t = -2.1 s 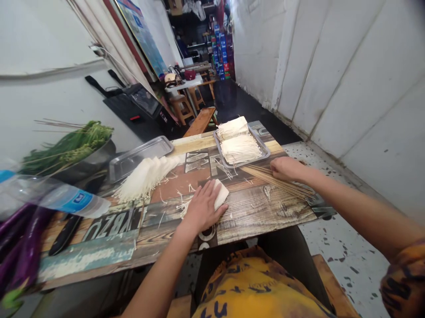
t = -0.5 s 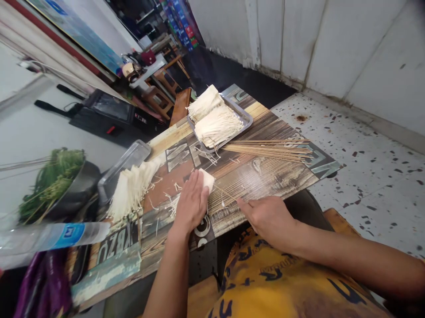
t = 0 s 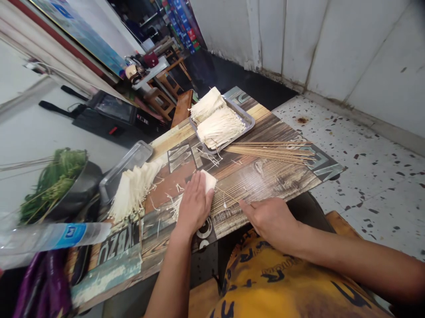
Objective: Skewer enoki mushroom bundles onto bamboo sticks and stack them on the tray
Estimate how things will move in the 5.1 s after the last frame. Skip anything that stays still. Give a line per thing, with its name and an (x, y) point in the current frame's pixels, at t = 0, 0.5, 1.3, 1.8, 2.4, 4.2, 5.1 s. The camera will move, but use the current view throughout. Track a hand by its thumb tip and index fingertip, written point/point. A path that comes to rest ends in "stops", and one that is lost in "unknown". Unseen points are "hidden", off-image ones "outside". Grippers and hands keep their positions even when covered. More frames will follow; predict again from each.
enoki mushroom bundle: (201, 186) (201, 186) (200, 186) (201, 186) (195, 189) (199, 184) (208, 182)
bamboo skewer: (232, 197) (232, 198) (230, 198) (227, 198) (235, 203) (214, 191) (218, 204)
left hand: (212, 190)/(205, 173) (211, 190)/(204, 174) (211, 190)/(205, 174) (211, 190)/(203, 173) (214, 198)/(208, 181) (209, 192)/(203, 175) (217, 223)/(209, 202)
right hand: (250, 214)/(241, 204) (250, 215)/(240, 204) (247, 209)/(241, 210) (246, 214)/(235, 201) (264, 224)/(245, 209) (227, 198)/(222, 191) (235, 214)/(223, 203)

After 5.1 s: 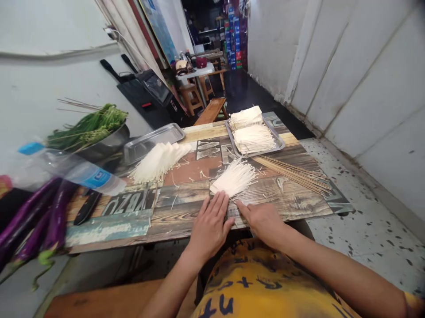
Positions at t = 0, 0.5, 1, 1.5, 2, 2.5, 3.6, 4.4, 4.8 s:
enoki mushroom bundle: (234, 178) (235, 179) (235, 178) (234, 180) (233, 179) (234, 179) (233, 178) (222, 162) (230, 184)
bamboo skewer: (234, 201) (236, 204) (236, 202) (238, 204) (237, 204) (235, 204) (231, 199) (247, 163) (254, 196)
left hand: (230, 216)/(228, 195) (232, 219)/(230, 197) (234, 220)/(230, 196) (234, 219)/(231, 196) (230, 214)/(225, 191) (225, 207)/(220, 188) (224, 208)/(220, 188) (203, 202)/(186, 183) (234, 198)/(229, 178)
right hand: (248, 214)/(238, 201) (257, 223)/(244, 208) (258, 219)/(243, 205) (264, 221)/(247, 209) (257, 219)/(242, 207) (256, 218)/(241, 206) (250, 210)/(235, 199) (251, 171)/(245, 162) (260, 203)/(255, 195)

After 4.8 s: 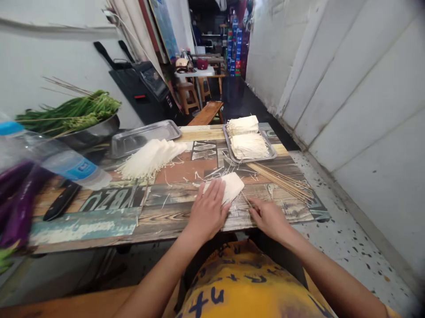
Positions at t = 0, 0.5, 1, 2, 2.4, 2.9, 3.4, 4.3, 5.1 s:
enoki mushroom bundle: (224, 187) (223, 183) (215, 176) (244, 123) stops
bamboo skewer: (246, 200) (242, 194) (233, 178) (259, 128) hidden hidden hidden hidden hidden
enoki mushroom bundle: hidden hidden hidden hidden hidden hidden hidden (150, 155) (176, 172)
bamboo skewer: hidden hidden hidden hidden hidden (272, 172) (259, 180) (240, 193) (248, 192)
left hand: (228, 201)/(225, 181) (235, 197)/(231, 181) (212, 188)/(203, 167) (199, 198)/(191, 178) (198, 198)/(193, 179) (202, 195)/(196, 182) (196, 150)/(197, 141) (156, 148)/(152, 144) (181, 171)/(183, 167)
right hand: (252, 207)/(247, 199) (250, 203)/(245, 203) (247, 193)/(239, 186) (257, 129)/(260, 126) (273, 152)/(274, 157) (278, 175)/(277, 179) (271, 190)/(267, 193) (248, 195)/(245, 193) (257, 196)/(253, 195)

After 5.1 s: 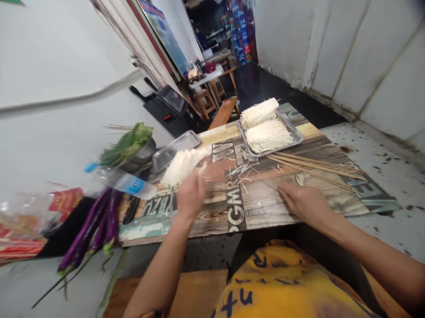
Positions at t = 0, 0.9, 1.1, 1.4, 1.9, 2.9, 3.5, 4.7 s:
enoki mushroom bundle: (197, 179) (228, 189) (229, 189) (229, 189) (229, 189) (229, 189) (229, 189) (225, 190)
bamboo skewer: (274, 189) (265, 210) (262, 212) (262, 212) (263, 211) (260, 210) (260, 211) (257, 208)
left hand: (201, 178)/(203, 173) (239, 199)/(233, 178) (236, 197)/(233, 178) (237, 196)/(232, 178) (236, 194)/(232, 178) (236, 193)/(232, 178) (236, 193)/(232, 178) (241, 205)/(239, 188)
right hand: (284, 192)/(281, 191) (281, 221)/(271, 212) (280, 227)/(271, 218) (282, 230)/(271, 220) (282, 231)/(272, 220) (276, 228)/(268, 217) (280, 231)/(270, 219) (279, 230)/(268, 217)

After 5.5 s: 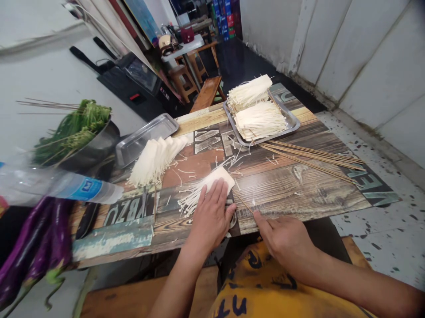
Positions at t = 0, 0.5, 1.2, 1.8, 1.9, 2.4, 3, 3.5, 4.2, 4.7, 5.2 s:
enoki mushroom bundle: (211, 186) (211, 187) (213, 186) (214, 184) (214, 183) (214, 183) (215, 185) (215, 184) (213, 184) (214, 179) (225, 175)
bamboo skewer: (247, 205) (243, 201) (252, 208) (248, 204) (248, 204) (246, 201) (249, 204) (246, 205) (242, 200) (233, 191) (238, 197)
left hand: (233, 204)/(228, 184) (232, 203)/(229, 184) (226, 198)/(225, 179) (225, 197)/(225, 180) (224, 197)/(224, 181) (225, 198)/(222, 179) (223, 197)/(223, 179) (223, 196)/(223, 180) (223, 195)/(222, 180) (219, 197)/(216, 175) (202, 215)/(193, 194)
right hand: (267, 226)/(255, 214) (259, 219)/(248, 209) (279, 237)/(260, 217) (273, 232)/(255, 214) (273, 230)/(255, 213) (269, 228)/(251, 210) (272, 230)/(255, 212) (266, 231)/(252, 213) (258, 225)/(246, 208) (244, 203)/(234, 196) (251, 206)/(248, 205)

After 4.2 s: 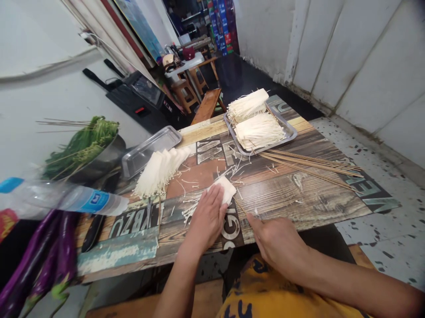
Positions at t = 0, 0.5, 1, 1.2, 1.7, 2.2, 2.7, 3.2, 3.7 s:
enoki mushroom bundle: (216, 193) (217, 189) (227, 185) stops
bamboo skewer: (244, 209) (236, 200) (241, 206) (240, 210) (237, 208) (246, 213) (249, 214) (245, 211) (236, 206)
left hand: (226, 204)/(225, 189) (223, 207)/(219, 184) (206, 225)/(197, 204) (219, 227)/(214, 206) (227, 225)/(221, 204) stops
right hand: (262, 234)/(249, 217) (247, 212)/(237, 205) (254, 214)/(251, 214) (258, 219)/(247, 212) (263, 219)/(243, 208) (277, 221)/(252, 211) (279, 220)/(256, 213) (275, 220)/(252, 212) (260, 215)/(241, 206)

